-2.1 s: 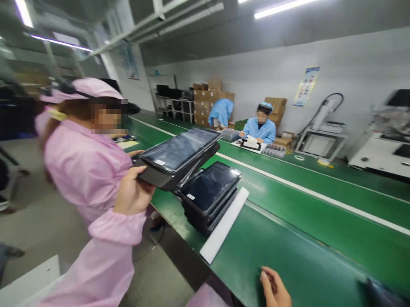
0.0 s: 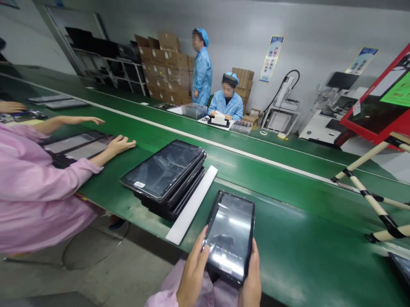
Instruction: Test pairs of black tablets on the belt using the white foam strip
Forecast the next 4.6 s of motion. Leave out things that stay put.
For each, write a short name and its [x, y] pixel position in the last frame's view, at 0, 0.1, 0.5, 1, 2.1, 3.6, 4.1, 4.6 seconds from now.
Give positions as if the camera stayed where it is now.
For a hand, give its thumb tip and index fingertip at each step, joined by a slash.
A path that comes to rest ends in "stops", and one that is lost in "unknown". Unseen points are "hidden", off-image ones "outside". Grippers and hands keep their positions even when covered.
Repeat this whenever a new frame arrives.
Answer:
black tablet: [230, 235] [243, 240] [280, 254] [272, 246] stops
black tablet: [214, 213] [214, 220] [224, 226] stops
white foam strip: [193, 204] [193, 204] [193, 204] [193, 204] [193, 204] [303, 232] [331, 246] [332, 244]
left hand: [205, 245]/[206, 228] [215, 255]/[214, 235] [251, 261]/[255, 236] [204, 252]/[207, 220] [206, 255]/[206, 222] [216, 227]/[219, 219] [214, 235]/[224, 224] [216, 252]/[230, 242]

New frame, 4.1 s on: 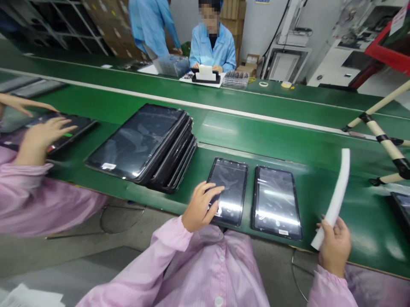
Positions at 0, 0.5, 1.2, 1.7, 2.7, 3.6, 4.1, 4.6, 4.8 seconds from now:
white foam strip: [338, 198] [340, 196] [324, 195] [300, 182] [250, 176] [253, 185] [255, 185] [250, 184] [250, 184]
left hand: [215, 202]/[223, 191] [218, 216]/[231, 207] [215, 224]/[203, 191] [212, 217]/[196, 191] [195, 168]/[201, 167] [207, 174]/[207, 172] [205, 171]/[207, 171] [209, 202]/[197, 181] [215, 209]/[200, 184]
right hand: [320, 219]/[331, 214] [319, 220]/[330, 214] [314, 216]/[317, 207] [297, 199]/[296, 193] [286, 199]/[283, 182] [300, 202]/[300, 198] [301, 200]/[301, 197] [295, 217]/[303, 213] [286, 221]/[296, 213]

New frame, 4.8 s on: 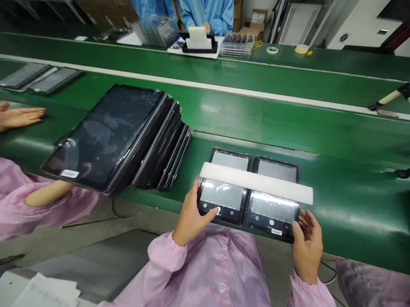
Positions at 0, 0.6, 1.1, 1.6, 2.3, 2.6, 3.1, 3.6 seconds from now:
left hand: [215, 207]/[196, 181] [199, 174]/[196, 165] [200, 173]/[199, 167] [199, 172]/[198, 166] [221, 228]/[233, 219] [222, 228]/[235, 219] [197, 192]/[197, 181] [198, 190]/[202, 182]
right hand: [295, 222]/[306, 212] [295, 224]/[301, 212] [289, 223]/[301, 210] [277, 221]/[301, 207] [291, 224]/[302, 209] [292, 225]/[301, 210] [307, 204]/[312, 179] [275, 197]/[270, 173]

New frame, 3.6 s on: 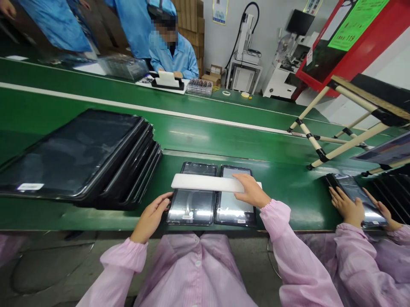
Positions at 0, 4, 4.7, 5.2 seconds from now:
white foam strip: [216, 183] [208, 176] [232, 213] [215, 205]
right hand: [237, 193]/[231, 175] [213, 189]/[215, 183] [231, 216]/[230, 208] [213, 212]/[215, 201]

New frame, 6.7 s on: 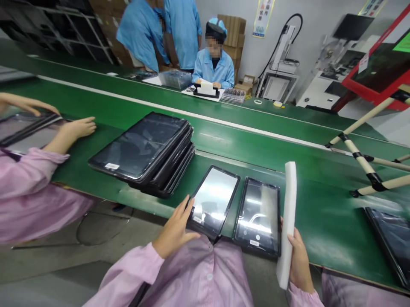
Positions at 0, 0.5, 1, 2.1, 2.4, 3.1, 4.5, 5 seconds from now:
white foam strip: [289, 223] [284, 213] [271, 199] [240, 196] stops
black tablet: [259, 216] [255, 209] stops
left hand: [203, 231]/[197, 198] [208, 228]/[199, 197] [200, 200]/[203, 189] [191, 190]/[194, 191] [194, 185]/[195, 186] [194, 187]/[192, 186] [203, 213]/[191, 191] [207, 211]/[194, 191]
right hand: [287, 231]/[283, 220] [283, 218]/[279, 209] [277, 230]/[284, 213] [255, 204]/[251, 194] [257, 204]/[255, 192] [287, 227]/[285, 230] [257, 228]/[275, 219] [265, 229]/[277, 221]

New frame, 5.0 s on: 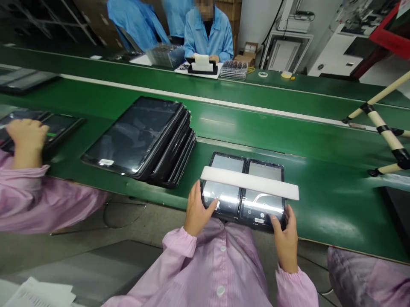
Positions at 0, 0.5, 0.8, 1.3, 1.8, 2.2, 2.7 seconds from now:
left hand: [214, 199]/[199, 180] [215, 213]/[218, 202] [223, 220]/[232, 207] [221, 221]/[229, 208] [224, 221]/[232, 208] [210, 191]/[206, 175] [214, 183]/[210, 167]
right hand: [275, 214]/[287, 205] [280, 214]/[285, 205] [281, 216]/[285, 206] [265, 213]/[287, 202] [280, 215]/[287, 205] stops

